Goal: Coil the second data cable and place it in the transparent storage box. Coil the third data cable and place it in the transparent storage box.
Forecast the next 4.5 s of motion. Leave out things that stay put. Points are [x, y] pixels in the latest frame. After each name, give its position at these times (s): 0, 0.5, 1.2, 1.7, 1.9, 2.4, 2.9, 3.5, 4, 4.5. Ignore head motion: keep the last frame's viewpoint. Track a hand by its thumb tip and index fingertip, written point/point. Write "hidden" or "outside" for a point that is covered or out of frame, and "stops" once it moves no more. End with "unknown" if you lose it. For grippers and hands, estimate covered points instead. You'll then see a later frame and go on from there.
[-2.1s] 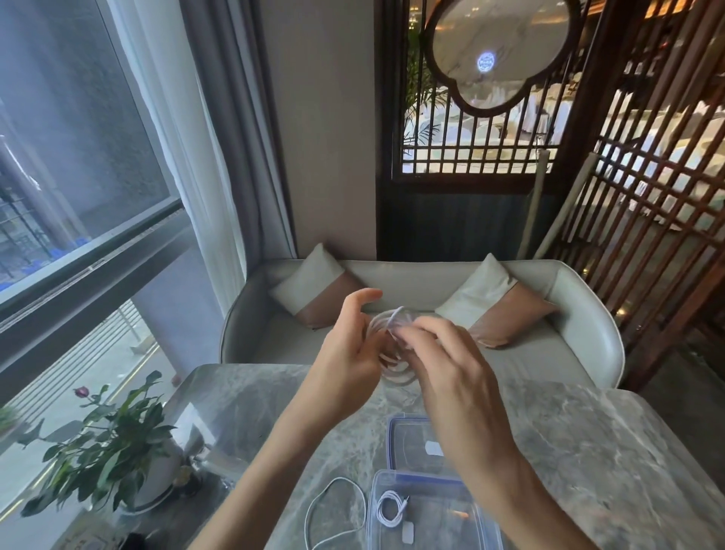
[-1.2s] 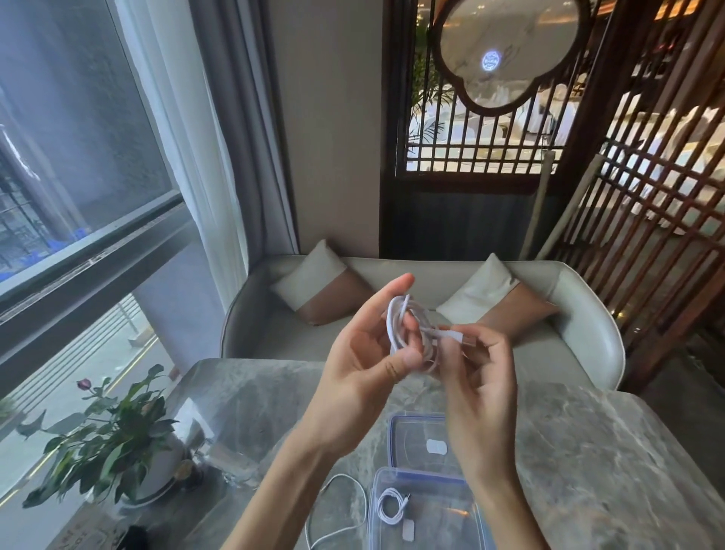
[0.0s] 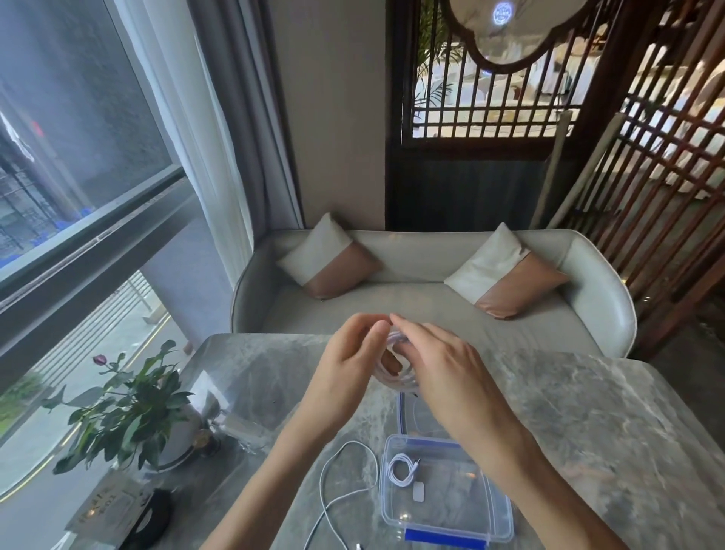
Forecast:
white data cable: [395, 361] [422, 352] [411, 386] [426, 453] [431, 461] [440, 472] [429, 470] stops
white data cable: [343, 493] [343, 493] [343, 493] [343, 493] [343, 493] [343, 493] [343, 493] [304, 433] [258, 425] [279, 442]
left hand: [383, 323]/[398, 327] [403, 332]/[422, 322] [405, 396]/[399, 367] [416, 459]/[416, 467] [418, 458]/[420, 461] [386, 495]/[380, 477] [386, 494]/[382, 477] [310, 543]/outside [305, 512]/[300, 537] [343, 423]/[359, 438]
right hand: [396, 343]/[389, 309] [429, 323]/[436, 319] [419, 394]/[422, 375] [439, 459]/[432, 444] [444, 473]/[444, 461] [442, 481]/[447, 474] [439, 477]/[441, 481] [336, 512]/[343, 507] [349, 525]/[348, 522] [354, 453]/[341, 435]

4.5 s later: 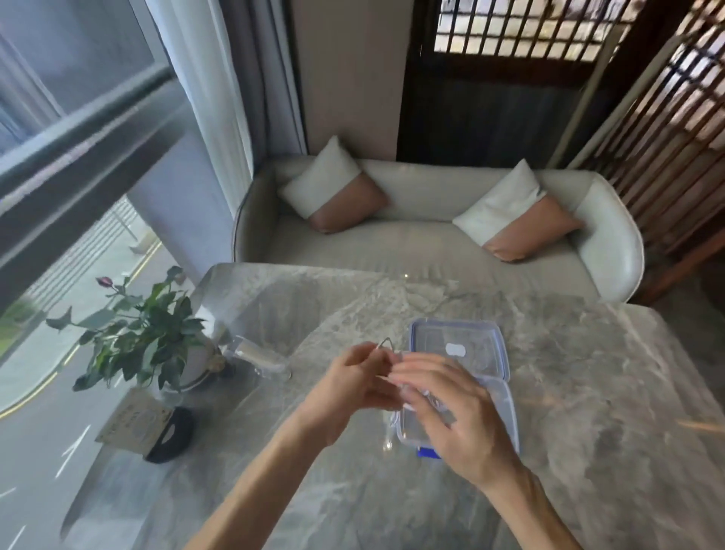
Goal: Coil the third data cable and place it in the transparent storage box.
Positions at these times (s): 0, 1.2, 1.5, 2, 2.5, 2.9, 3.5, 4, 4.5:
white data cable: [387, 369] [448, 256] [532, 347] [464, 264] [569, 303] [551, 360] [522, 346] [511, 345] [494, 320]
left hand: [387, 354]/[404, 368] [451, 274]/[470, 284] [567, 382]/[590, 382] [475, 252]/[496, 245] [686, 302]/[696, 315] [578, 354]/[568, 366] [549, 330]/[548, 372] [538, 335]/[559, 371] [523, 329]/[504, 298]
right hand: [404, 383]/[392, 364] [449, 426]/[471, 434] [594, 285]/[567, 292] [466, 400]/[460, 392] [589, 231]/[562, 253] [603, 308]/[609, 311] [548, 355]/[552, 362] [554, 327]/[508, 306] [525, 300]/[510, 283]

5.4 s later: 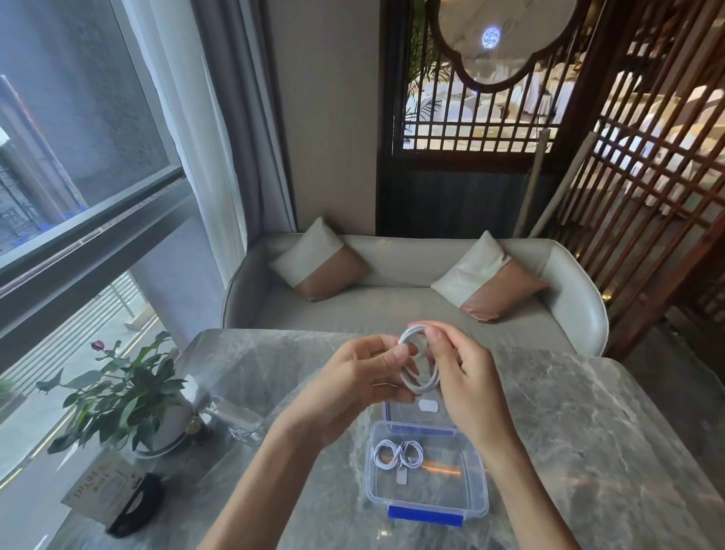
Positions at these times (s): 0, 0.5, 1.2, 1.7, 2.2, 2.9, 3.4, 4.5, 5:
white data cable: [418, 358] [415, 368] [409, 375] [403, 376] [428, 356] [404, 378] [395, 374] [383, 349] [391, 353]
left hand: [409, 350]/[420, 363] [413, 354]/[420, 360] [422, 380]/[415, 367] [395, 356]/[417, 380] [370, 373]/[396, 366] [391, 354]/[395, 340] [372, 334]/[412, 358] [352, 319]/[385, 326] [362, 322]/[396, 332]
right hand: [435, 329]/[411, 330] [422, 337]/[395, 341] [428, 341]/[406, 335] [418, 346]/[402, 336] [453, 327]/[438, 329] [414, 358]/[395, 354] [415, 348]/[393, 344] [440, 328]/[418, 316] [412, 357]/[397, 356]

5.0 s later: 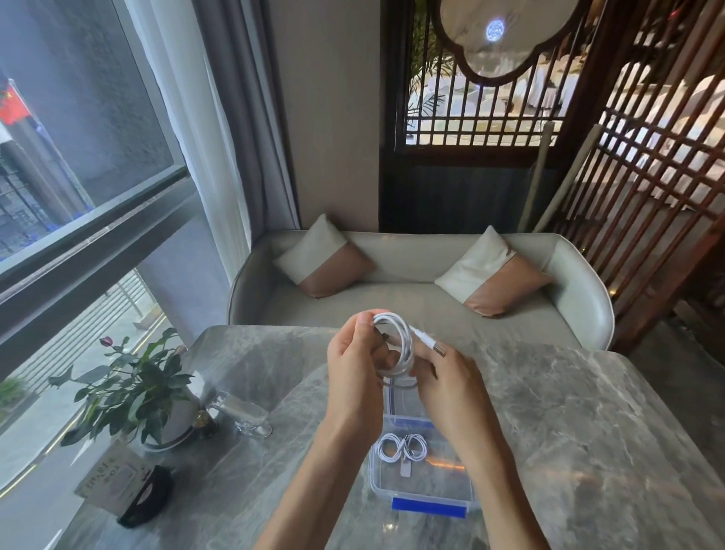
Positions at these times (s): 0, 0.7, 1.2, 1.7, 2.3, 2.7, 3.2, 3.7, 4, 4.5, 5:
white data cable: [392, 344] [393, 348] [388, 347] [391, 354] [412, 350] [404, 347] [381, 354] [397, 359] [402, 372] [395, 366] [397, 351]
left hand: [364, 313]/[396, 322] [366, 323]/[396, 332] [359, 317]/[390, 328] [372, 324]/[407, 339] [392, 347]/[409, 338] [389, 333]/[404, 335] [360, 320]/[372, 338] [377, 323]/[381, 348] [386, 334]/[394, 356] [385, 342]/[390, 351] [389, 343]/[394, 345]
right hand: [413, 348]/[399, 347] [386, 344]/[384, 329] [391, 337]/[401, 306] [401, 344]/[399, 327] [423, 330]/[418, 318] [417, 328]/[412, 313] [395, 343]/[377, 331] [388, 372]/[381, 357] [403, 376]/[395, 365] [401, 369]/[402, 358] [394, 345]/[385, 349]

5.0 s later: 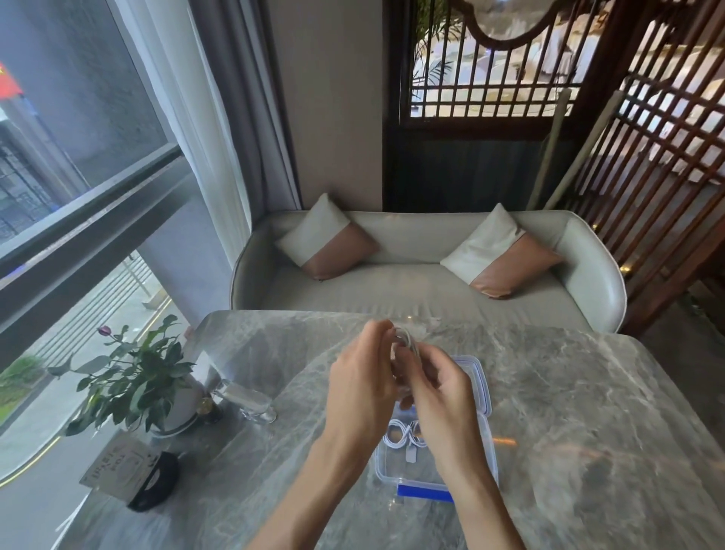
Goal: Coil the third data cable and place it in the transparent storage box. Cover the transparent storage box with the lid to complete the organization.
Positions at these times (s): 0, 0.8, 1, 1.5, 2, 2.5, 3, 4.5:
white data cable: [402, 352] [390, 349] [404, 346] [418, 352] [435, 405] [443, 407] [430, 402] [430, 402]
transparent lid with blue trim: [444, 384] [444, 384] [444, 384] [444, 384] [444, 384] [444, 384] [444, 384] [413, 452]
transparent storage box: [435, 451] [435, 451] [435, 451] [435, 451] [435, 451] [435, 451] [428, 451] [413, 457]
left hand: [393, 345]/[399, 345] [379, 318]/[386, 344] [394, 327]/[402, 353] [375, 371]/[391, 375] [384, 433]/[372, 419] [375, 454]/[375, 429] [369, 453]/[367, 433] [359, 445]/[356, 419]
right hand: [398, 345]/[390, 349] [432, 367]/[433, 377] [428, 378]/[417, 373] [429, 370]/[425, 355] [446, 443]/[447, 439] [451, 442]/[452, 444] [473, 454]/[473, 448] [471, 444]/[468, 426]

